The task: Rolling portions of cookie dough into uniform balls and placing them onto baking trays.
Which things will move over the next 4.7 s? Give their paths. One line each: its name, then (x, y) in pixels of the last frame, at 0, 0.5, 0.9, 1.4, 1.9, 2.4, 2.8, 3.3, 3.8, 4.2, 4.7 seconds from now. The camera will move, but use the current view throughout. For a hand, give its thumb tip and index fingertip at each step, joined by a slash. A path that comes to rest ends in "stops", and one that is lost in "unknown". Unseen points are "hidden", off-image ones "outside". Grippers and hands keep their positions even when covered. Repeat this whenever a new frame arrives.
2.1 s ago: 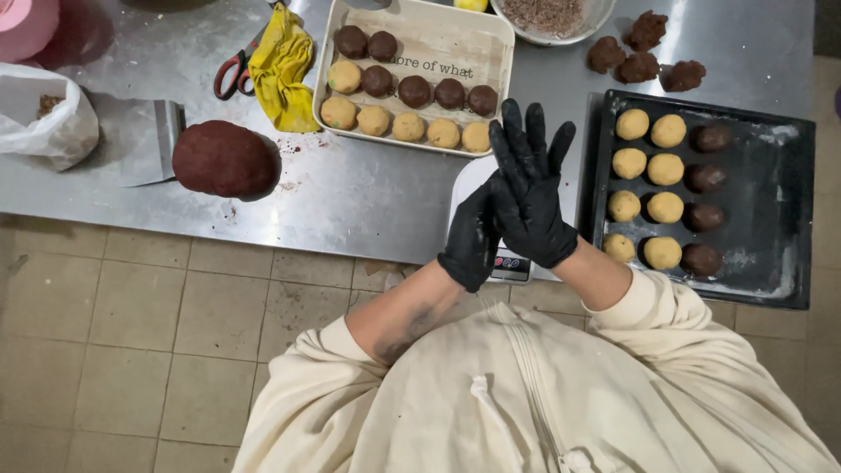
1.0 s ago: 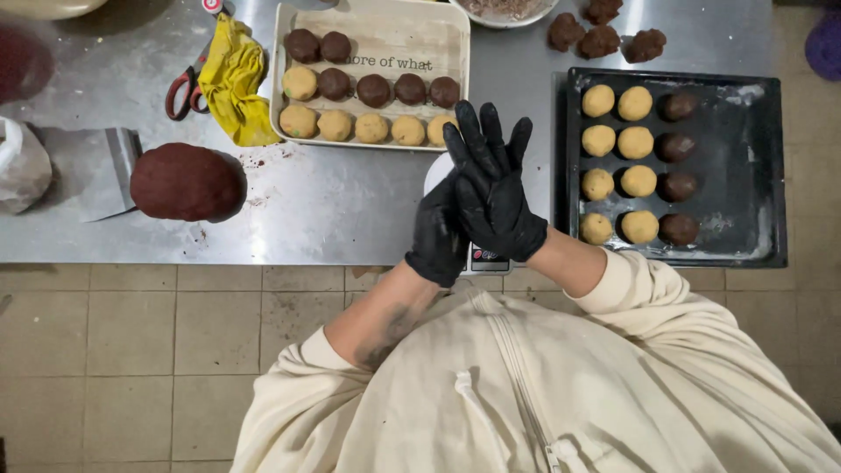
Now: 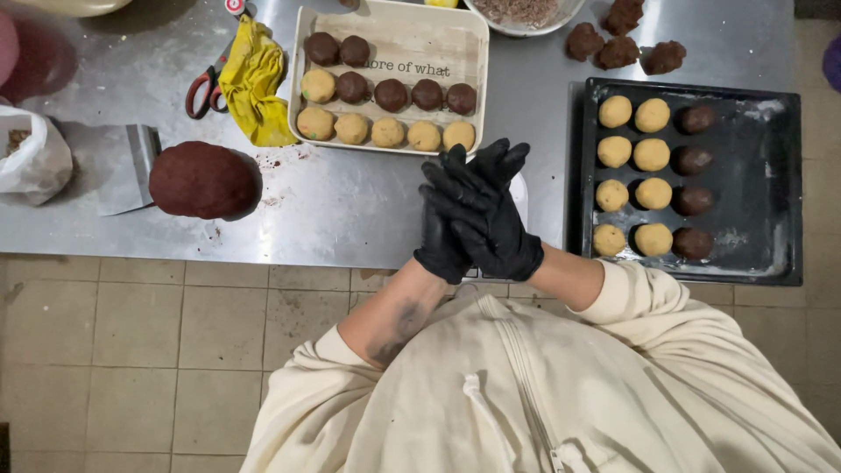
chocolate dough ball: (466, 220) (458, 232) (468, 211) (479, 235) (481, 207) (474, 212) (468, 219) (479, 218) (477, 215) (479, 233) (473, 217)
left hand: (463, 191)/(465, 147) (432, 152)/(484, 127) (446, 169)/(468, 143) (461, 166)/(520, 149) (423, 158)/(498, 146) (411, 159)/(495, 141) (390, 153)/(469, 128) (402, 163)/(488, 142) (426, 160)/(507, 150) (435, 165)/(513, 141) (430, 156)/(486, 131)
right hand: (451, 222)/(426, 181) (458, 235)/(438, 186) (471, 184)/(448, 147) (485, 208)/(440, 176) (514, 166)/(479, 126) (565, 168)/(492, 155) (491, 218)/(472, 193) (461, 221)/(458, 185) (522, 194)/(481, 176) (456, 231)/(439, 188) (477, 216)/(433, 144)

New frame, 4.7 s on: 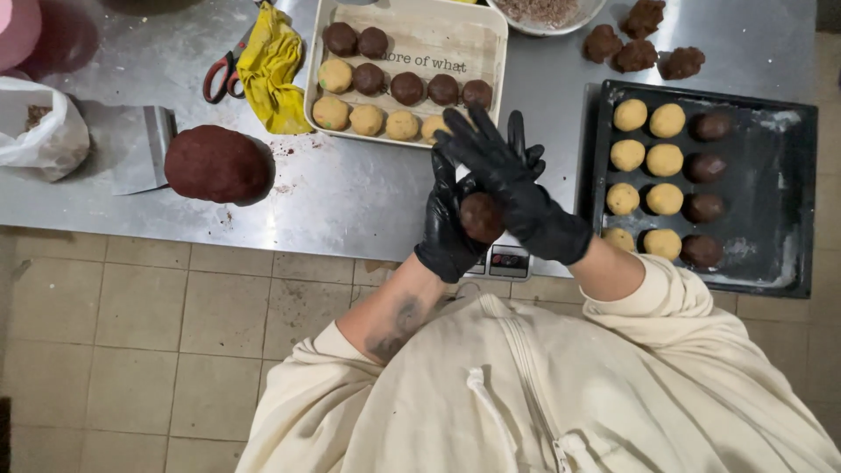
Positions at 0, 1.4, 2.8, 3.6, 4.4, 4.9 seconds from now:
chocolate dough ball: (481, 217) (409, 55) stops
left hand: (439, 156)/(495, 133) (304, 160)/(348, 144) (358, 195)/(381, 179) (488, 217)/(495, 172) (497, 220)/(507, 195) (459, 186)/(493, 163)
right hand: (485, 216)/(444, 143) (402, 76)/(418, 40) (597, 55)/(597, 41) (472, 212)/(462, 180) (491, 228)/(467, 183) (451, 262)/(425, 198)

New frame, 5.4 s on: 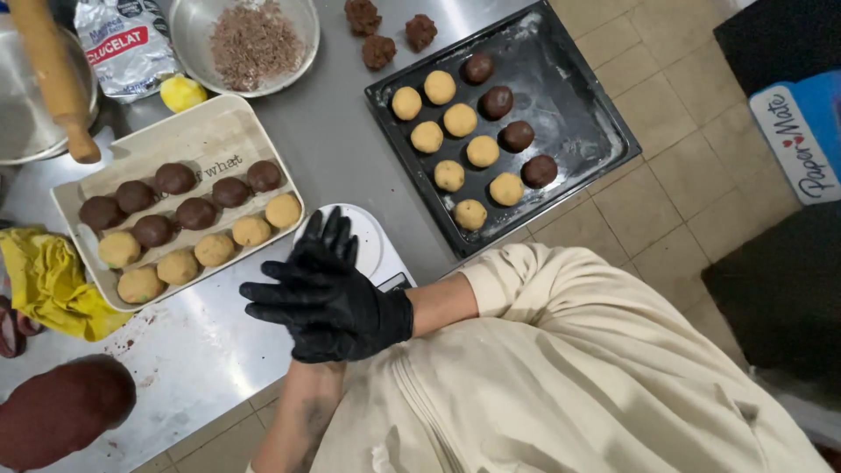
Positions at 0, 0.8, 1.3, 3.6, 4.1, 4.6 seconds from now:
left hand: (278, 259)/(311, 207) (275, 268)/(286, 229) (304, 289)/(309, 256) (336, 240)/(300, 250) (286, 247)/(307, 204) (283, 247)/(331, 211)
right hand: (295, 351)/(249, 310) (292, 279)/(245, 249) (291, 318)/(236, 278) (324, 308)/(285, 287) (315, 232)/(321, 201) (315, 216)/(278, 184)

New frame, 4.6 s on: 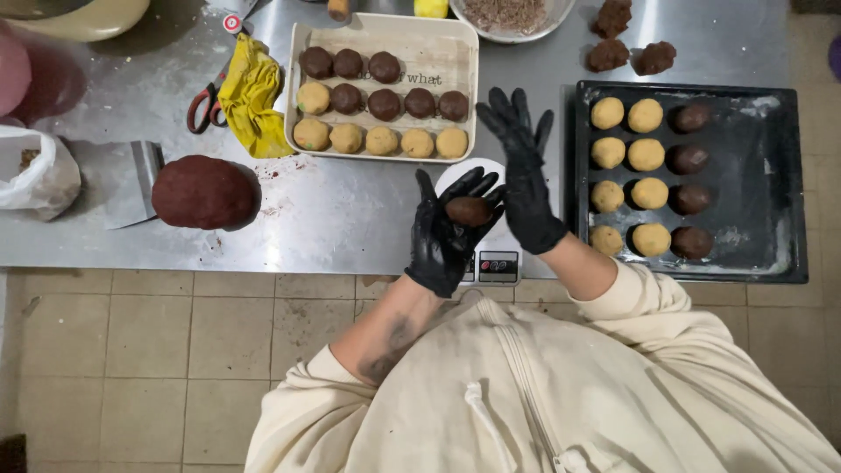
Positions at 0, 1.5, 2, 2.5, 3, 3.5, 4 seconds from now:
chocolate dough portion: (468, 210) (376, 184) (353, 118) (401, 20) (405, 32) stops
chocolate dough portion: (607, 55) (607, 55) (607, 55) (607, 55) (607, 55) (564, 8) hidden
left hand: (425, 169)/(481, 161) (364, 136)/(426, 128) (282, 119)/(341, 100) (255, 139)/(307, 134) (275, 154)/(322, 153) (359, 156)/(381, 143) (420, 154)/(449, 136)
right hand: (495, 155)/(476, 110) (438, 152)/(395, 163) (369, 137)/(376, 117) (402, 24)/(422, 26) outside (546, 24)/outside (421, 164)/(413, 121)

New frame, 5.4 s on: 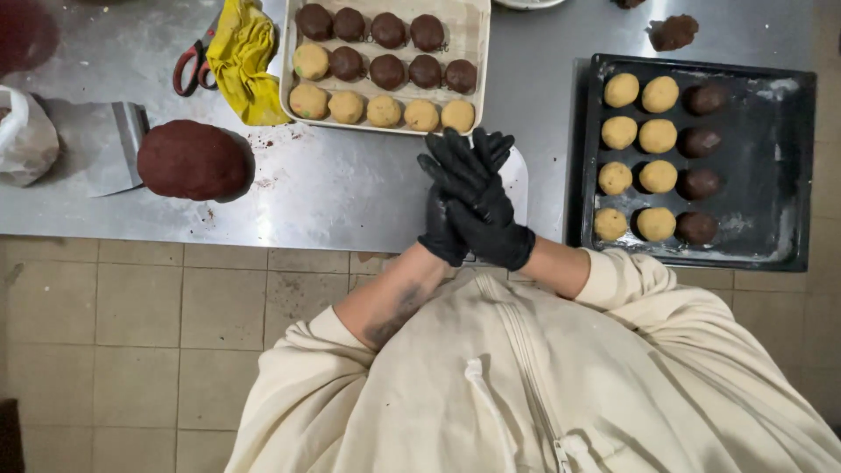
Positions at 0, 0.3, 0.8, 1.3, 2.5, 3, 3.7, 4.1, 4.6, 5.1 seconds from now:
chocolate dough portion: hidden (467, 199) (492, 204) hidden (505, 197) (487, 207) (465, 176) (466, 191) (468, 208) (469, 211)
left hand: (456, 167)/(475, 134) (448, 167)/(468, 140) (469, 170)/(495, 152) (473, 166)/(491, 138) (484, 166)/(508, 148) (476, 167)/(499, 144) (417, 148)/(474, 137) (417, 145)/(481, 124) (402, 139)/(492, 128) (437, 162)/(462, 124)
right hand: (441, 198)/(422, 154) (460, 172)/(444, 127) (483, 169)/(477, 122) (471, 184)/(455, 133) (492, 189)/(472, 152) (475, 176)/(465, 130) (492, 175)/(481, 134) (464, 207)/(471, 152) (489, 198)/(457, 175) (432, 215)/(415, 151)

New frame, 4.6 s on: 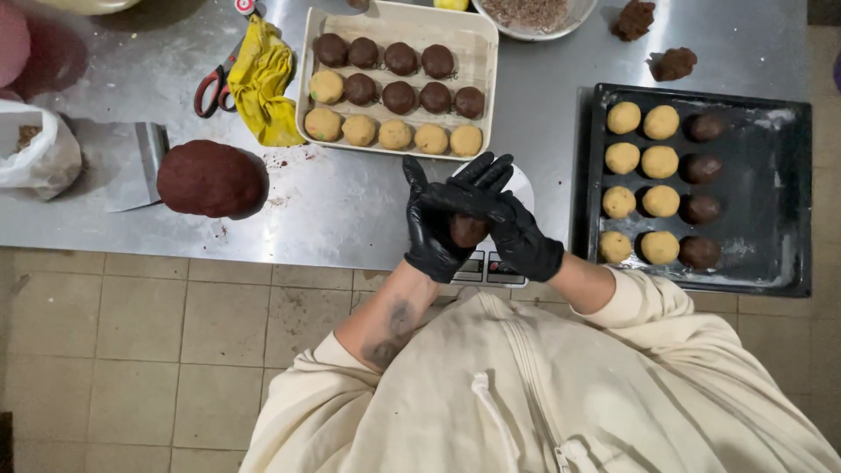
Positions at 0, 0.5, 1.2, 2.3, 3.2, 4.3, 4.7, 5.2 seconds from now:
chocolate dough portion: (468, 227) (469, 230) (470, 233) (469, 227) hidden (464, 68) (462, 60) (453, 50)
left hand: (407, 160)/(494, 153) (441, 182)/(465, 148) (428, 164)/(507, 162) (445, 184)/(490, 173) (392, 179)/(472, 163) (294, 179)/(310, 165) (288, 177)/(311, 164) (277, 185)/(309, 172)
right hand: (490, 219)/(460, 196) (435, 234)/(422, 172) (517, 202)/(491, 186) (482, 236)/(459, 191) (429, 251)/(416, 183) (465, 70)/(472, 57) (461, 60)/(465, 43) (340, 98)/(337, 33)

